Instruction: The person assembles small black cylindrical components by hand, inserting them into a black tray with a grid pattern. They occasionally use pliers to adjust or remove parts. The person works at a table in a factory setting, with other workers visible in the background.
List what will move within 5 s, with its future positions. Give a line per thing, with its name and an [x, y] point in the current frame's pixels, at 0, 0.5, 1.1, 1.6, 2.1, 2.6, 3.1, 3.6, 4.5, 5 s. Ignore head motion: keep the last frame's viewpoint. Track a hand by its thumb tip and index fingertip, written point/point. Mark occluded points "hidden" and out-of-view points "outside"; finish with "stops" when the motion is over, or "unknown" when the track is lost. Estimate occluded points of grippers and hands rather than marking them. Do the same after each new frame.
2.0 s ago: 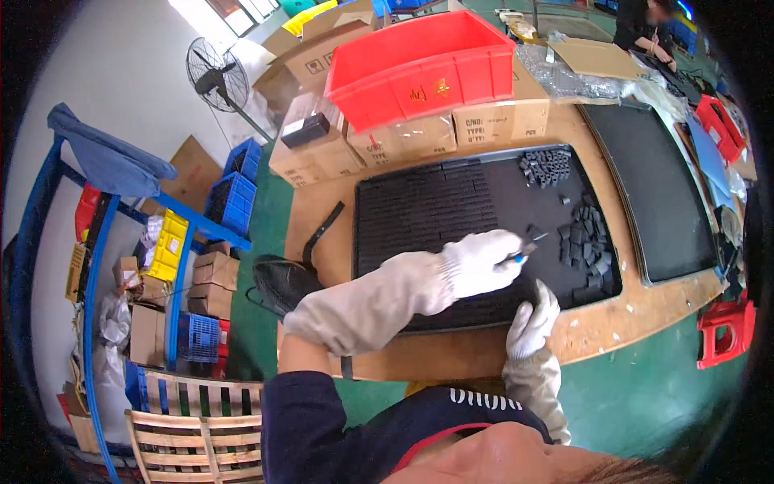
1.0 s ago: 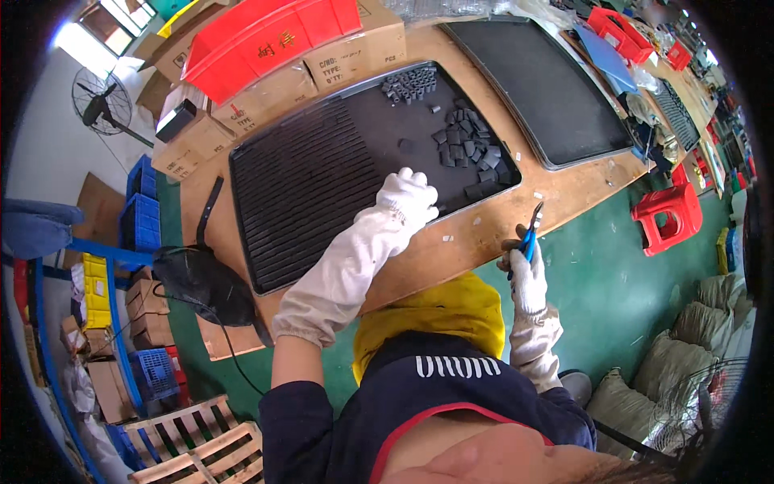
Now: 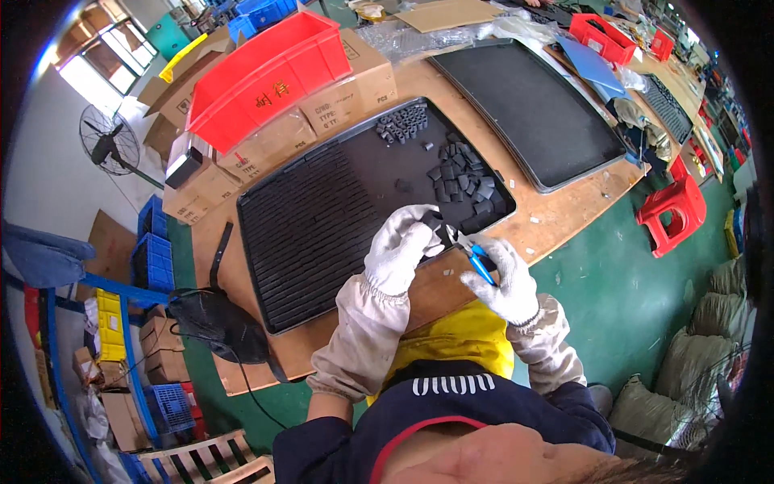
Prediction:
blue-handled cutting pliers: [473, 254] [465, 252] [460, 253] [465, 249] [458, 245] [479, 246] [452, 260] [451, 256] [445, 246] [457, 251]
small flat black sleeve: [433, 221] [433, 225] [434, 222] [434, 221] [426, 219] [410, 216] [415, 225] [421, 227] [420, 224] [427, 235]
left hand: [422, 226]/[428, 211] [428, 232]/[426, 215] [429, 227]/[429, 216] [428, 226]/[428, 216] [417, 224]/[417, 215] [396, 225]/[399, 209] [408, 234]/[399, 212] [416, 236]/[406, 217] [414, 233]/[404, 215] [424, 240]/[423, 229]
right hand: [463, 277]/[473, 238] [459, 275]/[465, 237] [453, 266]/[458, 255] [458, 266]/[464, 242] [455, 256]/[461, 237] [471, 268]/[473, 251] [446, 282]/[450, 246] [443, 276]/[450, 248] [439, 265]/[447, 242] [461, 256]/[463, 243]

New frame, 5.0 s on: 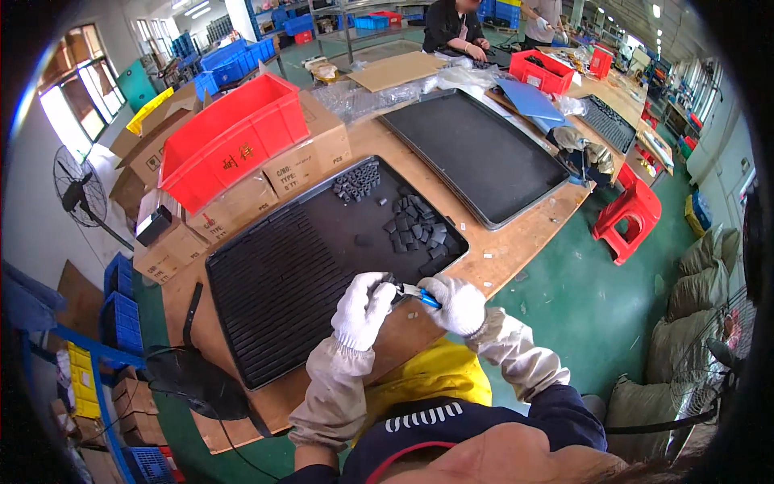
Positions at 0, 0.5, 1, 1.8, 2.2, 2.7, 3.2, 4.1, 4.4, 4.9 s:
blue-handled cutting pliers: [420, 294] [446, 271] [419, 288] [426, 291] [418, 297] [417, 297] [415, 299] [419, 292] [423, 279] [405, 294]
small flat black sleeve: [391, 282] [396, 279] [398, 287] [384, 281] [385, 283] [381, 280] [385, 282] [385, 285] [359, 271] [370, 280]
left hand: [388, 287]/[386, 277] [393, 287]/[393, 273] [403, 292]/[399, 283] [385, 296]/[383, 276] [383, 295]/[379, 277] [383, 291]/[374, 274] [383, 295]/[375, 271] [380, 292]/[381, 283] [351, 283]/[358, 267] [368, 297]/[361, 277]
right hand: [424, 298]/[425, 286] [433, 284]/[431, 271] [411, 294]/[412, 273] [415, 304]/[416, 275] [412, 307]/[411, 273] [413, 312]/[414, 283] [411, 318]/[410, 291] [412, 307]/[415, 291] [420, 295]/[423, 279] [397, 307]/[396, 280]

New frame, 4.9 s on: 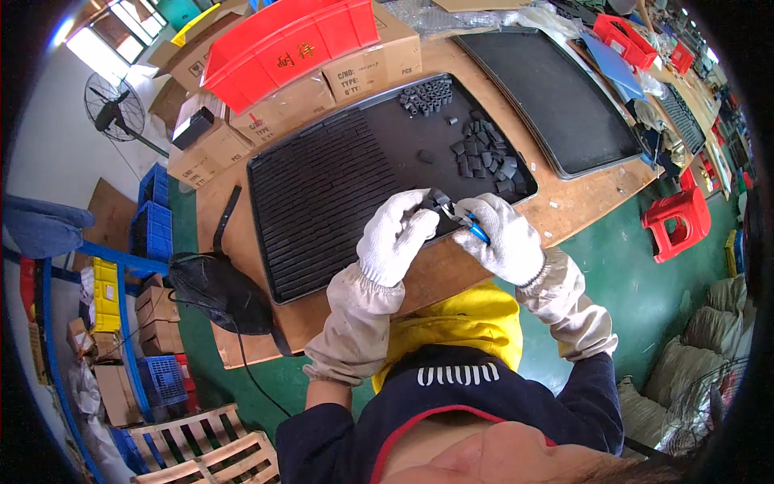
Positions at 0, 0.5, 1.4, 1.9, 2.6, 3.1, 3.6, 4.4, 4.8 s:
blue-handled cutting pliers: [469, 223] [471, 223] [476, 226] [478, 230] [538, 178] [501, 181] [506, 184] [531, 171] [467, 163]
small flat black sleeve: [434, 200] [440, 206] [448, 218] [451, 218] [432, 222] hidden hidden hidden hidden
left hand: [429, 219]/[425, 194] [435, 221]/[432, 200] [438, 224]/[444, 210] [443, 224]/[446, 212] [423, 228]/[431, 217] [403, 176]/[397, 168] [434, 173]/[429, 153] [504, 277]/[500, 273] [459, 225]/[470, 217]
right hand: [458, 236]/[462, 205] [462, 236]/[469, 210] [467, 239]/[472, 217] [469, 236]/[476, 224] [537, 181]/[544, 168] [498, 192]/[502, 167] [505, 192]/[506, 170] [528, 178]/[532, 166] [464, 176]/[467, 157]

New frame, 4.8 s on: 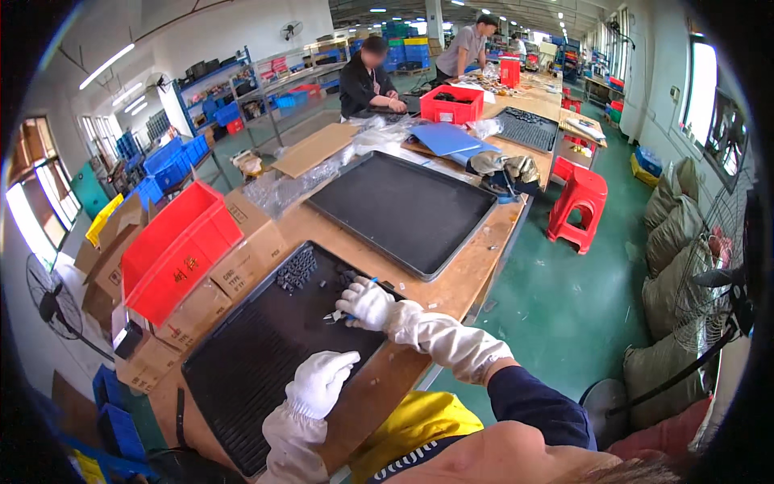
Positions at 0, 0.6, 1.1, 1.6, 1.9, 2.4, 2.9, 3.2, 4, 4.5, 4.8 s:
blue-handled cutting pliers: [345, 315] [438, 276] [419, 245] stops
small dark tubular insert: [323, 283] [323, 283] [323, 283] [310, 287] [301, 295] hidden hidden hidden hidden hidden hidden
left hand: [350, 372]/[355, 361] [367, 361]/[372, 353] [349, 357]/[353, 350] [321, 329]/[317, 317] [318, 326]/[314, 323] [299, 330]/[291, 332] [298, 330]/[299, 325] [305, 334]/[306, 328] [305, 336]/[305, 330] [308, 331]/[311, 328] [307, 327]/[309, 324]
right hand: [351, 324]/[345, 308] [425, 285]/[426, 267] [418, 252]/[426, 240] [335, 282]/[325, 275] [318, 298]/[311, 293] [311, 323]/[304, 318] [311, 323]/[305, 319] [315, 326]/[304, 322] [308, 322]/[308, 316] [312, 320]/[311, 313] [316, 322]/[310, 315]

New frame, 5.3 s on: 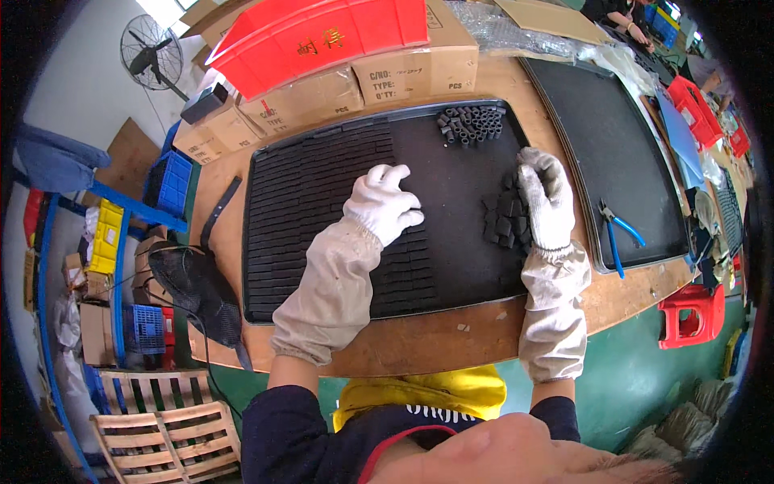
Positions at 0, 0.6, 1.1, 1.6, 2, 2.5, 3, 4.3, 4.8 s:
small flat black sleeve: hidden hidden [496, 195] [455, 197] [430, 165] [417, 168] [418, 174] hidden hidden
left hand: [416, 217]/[412, 204] [418, 197]/[430, 187] [439, 198]/[446, 176] [455, 211]/[456, 197] [425, 178]/[429, 167] [414, 177]/[416, 166] [412, 184]/[413, 175] [414, 205]/[409, 193] [413, 208]/[427, 208]
right hand: [523, 170]/[525, 155] [490, 207]/[496, 193] [496, 201]/[501, 189] [464, 201]/[462, 196] [481, 144]/[482, 136] [454, 151]/[458, 143] [431, 179]/[435, 170] [480, 145]/[481, 140] [507, 136]/[511, 131]

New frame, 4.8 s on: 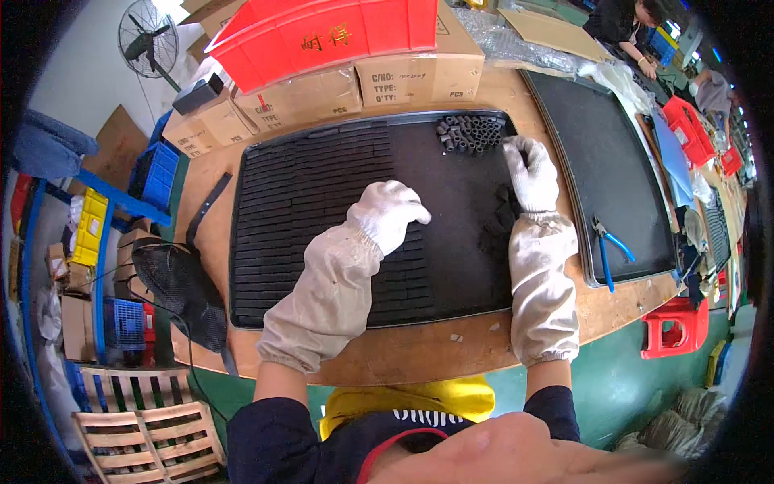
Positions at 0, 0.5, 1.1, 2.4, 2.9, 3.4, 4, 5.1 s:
small flat black sleeve: hidden [505, 184] [437, 191] [429, 186] [429, 189] [430, 189] hidden hidden
left hand: [409, 216]/[423, 217] [415, 207]/[431, 200] [428, 194]/[433, 191] [428, 197]/[426, 187] [423, 200]/[418, 186] [424, 197]/[425, 190] [408, 208]/[415, 198] [418, 201]/[423, 189]
right hand: [507, 148]/[511, 144] [507, 191]/[508, 178] [444, 195]/[442, 187] [479, 171]/[474, 161] [446, 187]/[437, 181] [435, 199]/[437, 183] [502, 149]/[502, 140] [481, 190]/[491, 177]

